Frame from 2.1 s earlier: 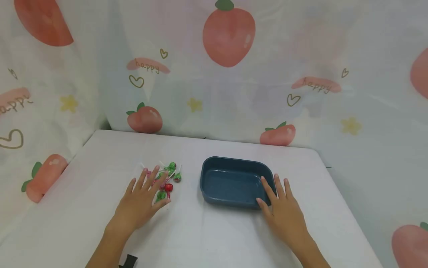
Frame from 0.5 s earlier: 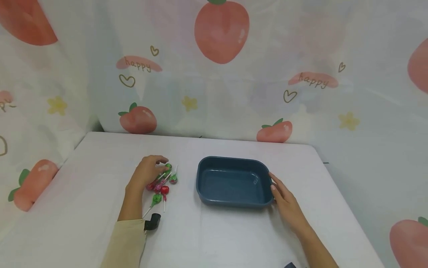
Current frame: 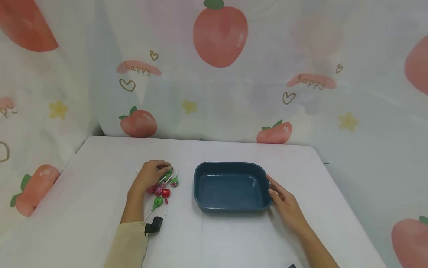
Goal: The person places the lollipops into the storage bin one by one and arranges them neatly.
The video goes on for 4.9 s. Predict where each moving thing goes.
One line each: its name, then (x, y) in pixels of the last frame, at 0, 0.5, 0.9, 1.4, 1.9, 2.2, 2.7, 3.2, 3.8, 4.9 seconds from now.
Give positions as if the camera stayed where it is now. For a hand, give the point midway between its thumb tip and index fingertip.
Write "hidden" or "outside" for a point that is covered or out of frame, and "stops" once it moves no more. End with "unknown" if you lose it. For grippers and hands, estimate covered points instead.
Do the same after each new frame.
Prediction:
green lollipop: (170, 170) (169, 168) (169, 168) (170, 163) (185, 161) (199, 165) (219, 171) (234, 174) (242, 179) (244, 184)
left hand: (178, 167) (179, 168) (178, 169) (179, 165) (195, 162) (209, 166) (228, 172) (244, 176) (252, 180) (253, 186)

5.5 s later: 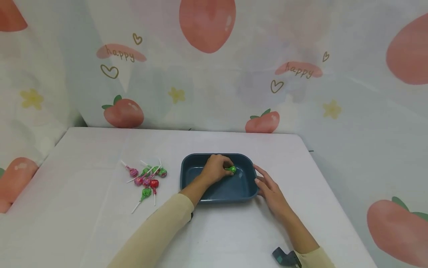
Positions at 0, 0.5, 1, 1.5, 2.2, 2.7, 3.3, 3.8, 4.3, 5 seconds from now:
left hand: (241, 170) (241, 168) (240, 164) (231, 160) (205, 158) (181, 157) (153, 159) (143, 167) (143, 171) (145, 172)

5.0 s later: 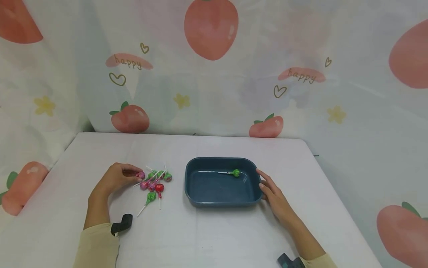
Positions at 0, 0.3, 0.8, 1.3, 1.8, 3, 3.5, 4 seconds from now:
pink lollipop: (140, 176) (141, 176) (142, 176) (142, 175) (142, 175) (149, 164) (161, 160) (184, 160)
left hand: (150, 176) (151, 177) (151, 177) (152, 176) (152, 176) (160, 166) (170, 161) (193, 161)

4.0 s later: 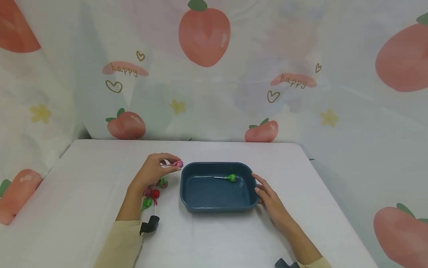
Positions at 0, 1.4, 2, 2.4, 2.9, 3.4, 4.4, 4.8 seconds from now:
pink lollipop: (179, 164) (213, 172) (226, 177) (233, 180) (234, 182) stops
left hand: (188, 165) (223, 173) (236, 178) (242, 181) (244, 182) (242, 184) stops

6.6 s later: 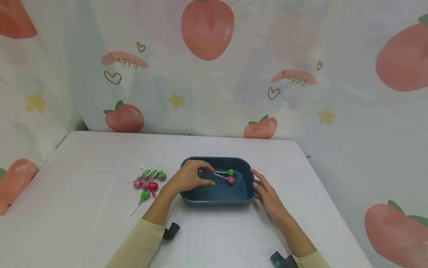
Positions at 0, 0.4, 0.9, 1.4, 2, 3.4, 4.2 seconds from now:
green and red lollipop: (154, 173) (154, 173) hidden hidden hidden (154, 172) (159, 163)
left hand: (222, 178) (217, 175) (196, 166) (174, 165) (164, 169) (163, 173) (169, 163)

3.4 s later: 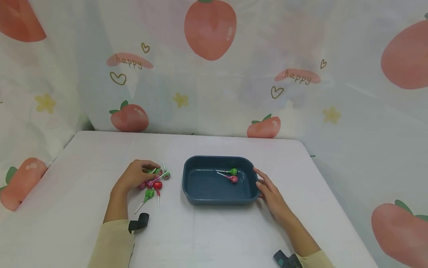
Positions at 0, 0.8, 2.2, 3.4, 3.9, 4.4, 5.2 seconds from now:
green and red lollipop: (158, 171) (163, 162) (203, 166) (230, 179) (235, 182) stops
left hand: (167, 172) (173, 162) (212, 168) (240, 181) (244, 183) stops

